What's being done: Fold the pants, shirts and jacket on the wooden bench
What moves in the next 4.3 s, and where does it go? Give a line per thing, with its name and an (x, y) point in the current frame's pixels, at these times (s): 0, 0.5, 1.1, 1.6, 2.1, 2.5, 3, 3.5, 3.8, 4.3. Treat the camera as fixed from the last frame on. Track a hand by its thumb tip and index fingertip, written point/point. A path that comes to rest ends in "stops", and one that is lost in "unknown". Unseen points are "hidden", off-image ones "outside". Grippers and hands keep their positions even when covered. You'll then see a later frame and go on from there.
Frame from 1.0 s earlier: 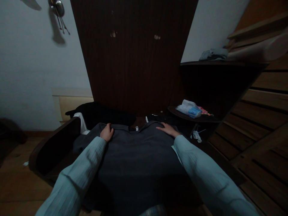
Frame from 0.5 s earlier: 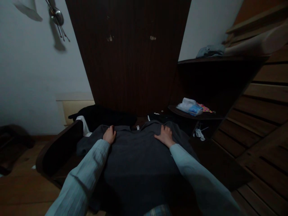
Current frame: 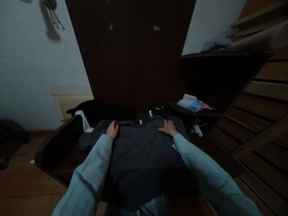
dark gray t-shirt: (140, 156) (143, 155) (143, 151) (142, 153) stops
left hand: (117, 125)/(118, 123) (117, 125)/(119, 123) (108, 107)/(109, 107) (123, 120)/(118, 113) (103, 123)/(97, 118) (95, 126)/(95, 127) (97, 122)/(94, 121) (112, 130)/(111, 124) (109, 149)/(109, 136) (104, 147)/(107, 139)
right hand: (158, 130)/(165, 122) (166, 119)/(167, 117) (174, 103)/(173, 101) (161, 112)/(161, 109) (132, 130)/(130, 128) (132, 129)/(130, 129) (132, 129)/(130, 129) (130, 128)/(130, 129) (122, 141)/(125, 137) (125, 141)/(123, 137)

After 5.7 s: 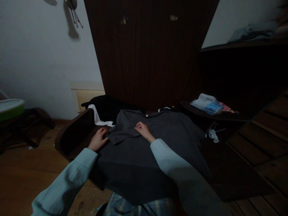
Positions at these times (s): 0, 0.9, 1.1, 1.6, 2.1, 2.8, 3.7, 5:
left hand: (108, 137)/(108, 135) (113, 130)/(111, 131) (120, 127)/(116, 126) (115, 122)/(112, 123) (115, 120)/(114, 123) (117, 121)/(114, 123) stops
right hand: (134, 129)/(137, 127) (133, 131)/(133, 127) (133, 131)/(133, 127) (134, 129)/(133, 128) (135, 129)/(134, 128) (133, 132)/(131, 134) (139, 125)/(138, 126) (140, 128)/(139, 126)

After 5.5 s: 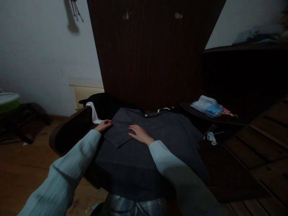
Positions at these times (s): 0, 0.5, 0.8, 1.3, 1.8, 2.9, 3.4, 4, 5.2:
dark gray t-shirt: (145, 151) (144, 149) (144, 150) (149, 151) (147, 151) (146, 152) (148, 153) (149, 152) (153, 153)
left hand: (114, 124)/(111, 124) (112, 133)/(108, 131) (116, 129)/(115, 125) (136, 145)/(138, 139) (130, 146)/(129, 143) (112, 185)/(117, 173) (142, 185)/(145, 167) (138, 173)/(142, 162) (146, 122)/(146, 116)
right hand: (129, 134)/(128, 130) (129, 134)/(128, 130) (130, 132)/(128, 130) (138, 124)/(142, 116) (143, 118)/(142, 119) (138, 122)/(137, 119) (139, 122)/(140, 117) (139, 121)/(138, 117) unknown

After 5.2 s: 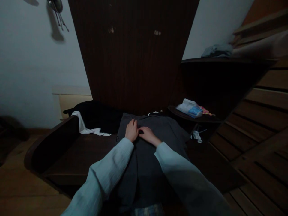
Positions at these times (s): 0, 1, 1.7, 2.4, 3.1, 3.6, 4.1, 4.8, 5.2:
left hand: (137, 128)/(137, 121) (134, 134)/(134, 129) (135, 134)/(135, 130) (134, 135)/(135, 130) (146, 130)/(146, 126) (141, 128)/(144, 129) (142, 132)/(145, 132) (146, 135)/(149, 136) (148, 134)/(151, 135)

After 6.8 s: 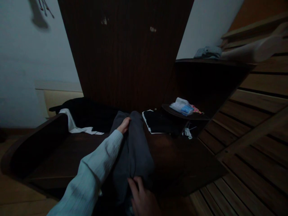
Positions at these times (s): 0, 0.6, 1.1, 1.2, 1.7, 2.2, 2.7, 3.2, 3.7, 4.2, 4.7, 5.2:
dark gray t-shirt: (129, 157) (131, 158) (132, 158) (132, 158) (132, 158) (132, 158) (131, 159) (128, 161) (130, 150) (130, 144) stops
left hand: (133, 120)/(134, 118) (132, 125)/(129, 117) (130, 126)/(130, 118) (130, 125)/(129, 118) (129, 124)/(129, 119) (126, 122)/(127, 122) (128, 126)/(128, 126) (111, 154)/(106, 158) (121, 116)/(121, 118) (117, 131)/(117, 130) (113, 150)/(114, 141) (127, 157)/(130, 143)
right hand: (137, 197)/(128, 181) (134, 204)/(132, 196) (149, 154)/(151, 152) (149, 154)/(150, 151) (150, 155)/(145, 150) (150, 155)/(145, 150) (149, 155)/(147, 147) (146, 152)/(150, 154) (145, 120)/(144, 121) (137, 137)/(137, 129) (137, 143)/(136, 136) (137, 143)/(136, 136)

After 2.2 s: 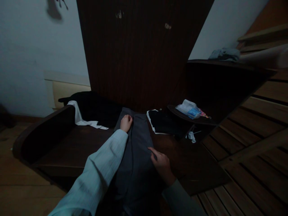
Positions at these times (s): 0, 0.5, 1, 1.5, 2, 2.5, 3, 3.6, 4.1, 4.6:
dark gray t-shirt: (134, 156) (133, 157) (131, 159) (134, 148) (133, 141) stops
left hand: (131, 120)/(131, 120) (132, 124)/(133, 124) (115, 150)/(109, 152) (127, 113)/(126, 115) (121, 128)/(121, 127) (117, 146)/(118, 138) (131, 154)/(135, 141) (112, 148)/(116, 141) (110, 148)/(115, 144) (116, 180)/(120, 162)
right hand: (153, 154)/(148, 149) (152, 154)/(150, 147) (149, 151)/(153, 154) (150, 120)/(150, 120) (141, 135)/(141, 128) (140, 141)/(139, 135) (141, 142)/(140, 135) (152, 141)/(154, 141) (155, 139)/(156, 139) (157, 173)/(155, 157)

